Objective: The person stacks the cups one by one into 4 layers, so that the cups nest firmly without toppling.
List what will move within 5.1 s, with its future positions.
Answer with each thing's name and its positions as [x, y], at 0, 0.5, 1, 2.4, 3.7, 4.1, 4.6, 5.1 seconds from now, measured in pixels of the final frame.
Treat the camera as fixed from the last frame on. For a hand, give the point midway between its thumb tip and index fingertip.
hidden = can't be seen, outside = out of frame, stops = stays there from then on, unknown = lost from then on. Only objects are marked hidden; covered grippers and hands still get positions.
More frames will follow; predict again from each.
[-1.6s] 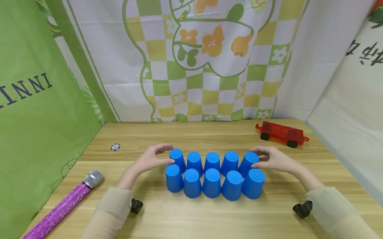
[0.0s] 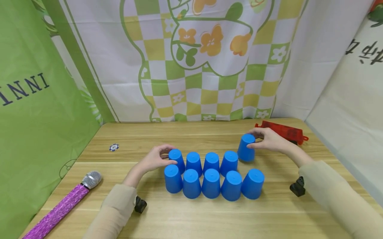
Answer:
blue plastic cup: [177, 160] [172, 157] [173, 149] [196, 143] [201, 144] stops
blue plastic cup: [247, 147] [237, 141] [230, 142] [222, 144] [217, 145] stops
left hand: [180, 156] [175, 151] [176, 141] [199, 137] [206, 139] [203, 137] [184, 130] [170, 130]
right hand: [248, 140] [238, 134] [231, 136] [224, 138] [219, 139] [221, 137] [235, 134] [244, 140]

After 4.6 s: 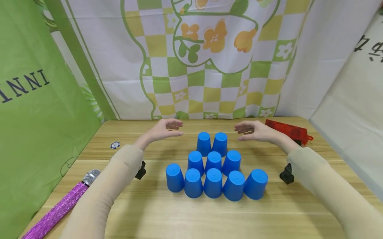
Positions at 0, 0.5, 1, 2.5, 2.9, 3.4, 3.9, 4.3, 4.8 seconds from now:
blue plastic cup: [196, 162] [196, 162] [196, 162] [196, 162] [196, 162] [196, 162] [188, 158] [177, 150] [174, 143]
blue plastic cup: [232, 162] [232, 162] [232, 162] [232, 162] [242, 152] [250, 143] [243, 143] [240, 145] [237, 146]
left hand: [186, 128] [172, 129] [171, 136] [200, 156] [200, 157] [200, 157] [191, 150] [180, 142] [176, 135]
right hand: [238, 133] [247, 139] [247, 146] [233, 156] [245, 144] [251, 135] [246, 136] [242, 137] [239, 138]

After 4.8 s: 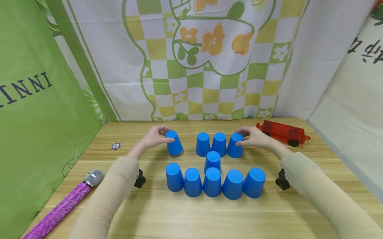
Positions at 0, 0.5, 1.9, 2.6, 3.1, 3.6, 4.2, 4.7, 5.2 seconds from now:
blue plastic cup: [174, 143] [181, 144] [188, 145] stops
left hand: [176, 135] [184, 137] [190, 135] [176, 132] [165, 139] [166, 155] [172, 166] [176, 168] [178, 169]
right hand: [237, 138] [236, 139] [238, 137] [257, 134] [270, 140] [266, 157] [258, 171] [255, 173] [255, 175]

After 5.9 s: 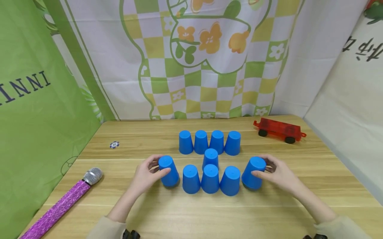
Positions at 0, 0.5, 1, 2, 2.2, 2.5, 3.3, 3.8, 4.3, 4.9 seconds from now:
blue plastic cup: [168, 171] [167, 151] [172, 137] [189, 124] [192, 124] stops
blue plastic cup: [254, 173] [253, 145] [242, 132] [229, 125] [227, 125] stops
left hand: [171, 162] [170, 143] [175, 129] [192, 117] [195, 117] [195, 117] [196, 117] [195, 118] [191, 119] [178, 134]
right hand: [255, 163] [253, 137] [244, 124] [230, 118] [228, 119] [228, 119] [227, 119] [230, 119] [239, 125] [242, 146]

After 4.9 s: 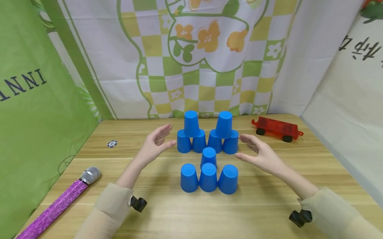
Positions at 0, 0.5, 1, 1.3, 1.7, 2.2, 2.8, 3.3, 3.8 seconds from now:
blue plastic cup: [228, 179] [228, 179] [228, 179] [228, 179] [229, 179] [237, 156] [224, 110] [211, 105] [208, 116]
left hand: [176, 132] [177, 151] [190, 165] [194, 168] stops
right hand: [240, 144] [233, 163] [230, 170] [229, 171] [231, 169] [241, 145] [229, 98] [214, 96] [208, 107]

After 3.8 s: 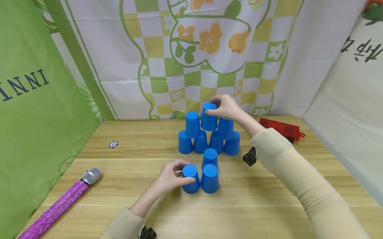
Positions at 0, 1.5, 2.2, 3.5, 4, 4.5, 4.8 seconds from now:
right hand: [210, 108] [209, 113] [228, 105] [223, 164] [214, 170] stops

